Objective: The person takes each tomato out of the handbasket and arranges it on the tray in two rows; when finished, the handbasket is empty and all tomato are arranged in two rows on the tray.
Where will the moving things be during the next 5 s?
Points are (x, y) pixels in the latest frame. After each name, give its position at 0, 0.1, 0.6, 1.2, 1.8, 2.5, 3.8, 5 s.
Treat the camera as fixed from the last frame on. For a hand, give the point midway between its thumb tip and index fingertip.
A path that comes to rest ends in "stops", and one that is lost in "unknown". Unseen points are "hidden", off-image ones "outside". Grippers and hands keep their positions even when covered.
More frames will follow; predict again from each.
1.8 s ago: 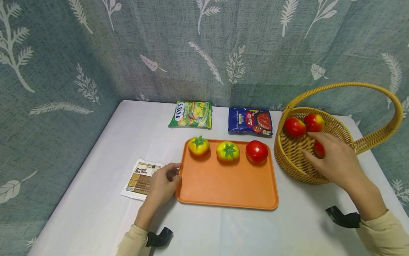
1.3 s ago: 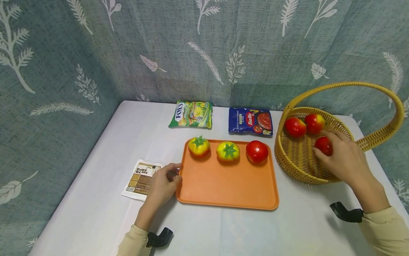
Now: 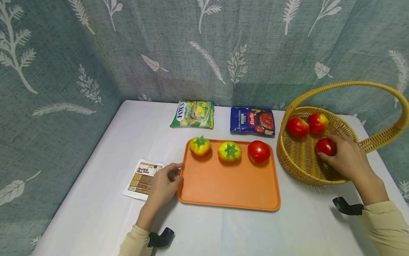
red tomato: (326, 147) (326, 147) (326, 148) (319, 151) (310, 152) (297, 150) (260, 157) (231, 168)
right hand: (316, 145) (316, 145) (315, 145) (309, 149) (302, 152) (289, 152) (251, 157) (222, 168)

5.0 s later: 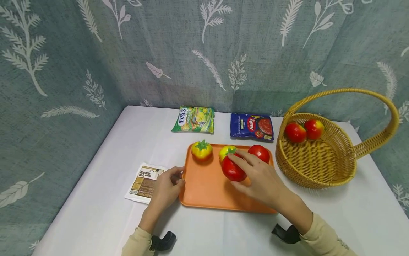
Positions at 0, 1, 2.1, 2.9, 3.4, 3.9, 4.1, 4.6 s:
red tomato: (234, 168) (218, 174) (198, 183) stops
right hand: (224, 169) (208, 175) (189, 185) (189, 183) (194, 177) (209, 171) (216, 169) (241, 161)

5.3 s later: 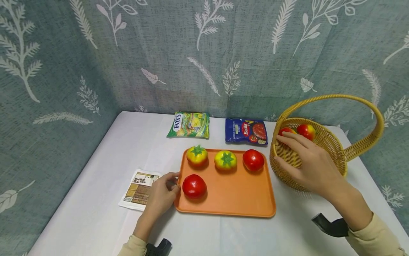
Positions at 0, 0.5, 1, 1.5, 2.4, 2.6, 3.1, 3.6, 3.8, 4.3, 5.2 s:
right hand: (271, 149) (283, 143) (287, 137) (292, 133) (284, 127) (283, 128) (280, 135) (280, 137) (281, 135) (283, 133) (285, 135)

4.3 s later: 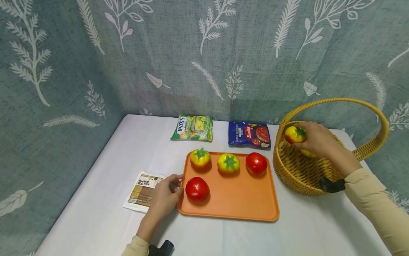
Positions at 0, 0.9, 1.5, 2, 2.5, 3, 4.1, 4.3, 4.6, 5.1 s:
yellow-red tomato with green stem: (295, 135) (296, 137) (296, 143) (286, 149) (273, 153) (257, 159) (237, 179) (236, 182) (232, 186) (228, 188)
right hand: (286, 135) (287, 138) (287, 144) (278, 151) (264, 155) (249, 162) (229, 181) (227, 184) (224, 187) (221, 191)

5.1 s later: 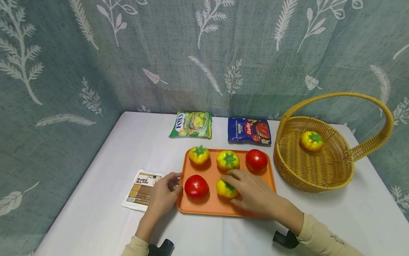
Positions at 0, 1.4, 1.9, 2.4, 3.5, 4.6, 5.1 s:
right hand: (220, 190) (228, 184) (238, 178) (249, 169) (279, 147) (291, 133) (293, 127)

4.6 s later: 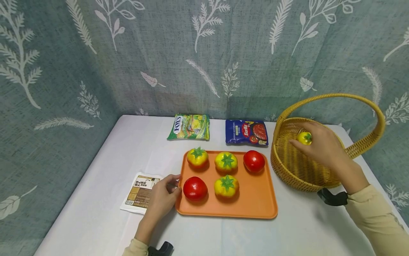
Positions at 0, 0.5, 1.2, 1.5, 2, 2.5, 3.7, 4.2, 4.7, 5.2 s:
yellow-red tomato with green stem: (306, 139) (306, 139) (306, 140) (305, 140) (305, 139) (307, 133) (308, 139) (303, 147) (295, 156) (278, 176)
right hand: (287, 133) (289, 128) (292, 132) (294, 136) (296, 138) (297, 134) (297, 138) (292, 146) (283, 155) (265, 174)

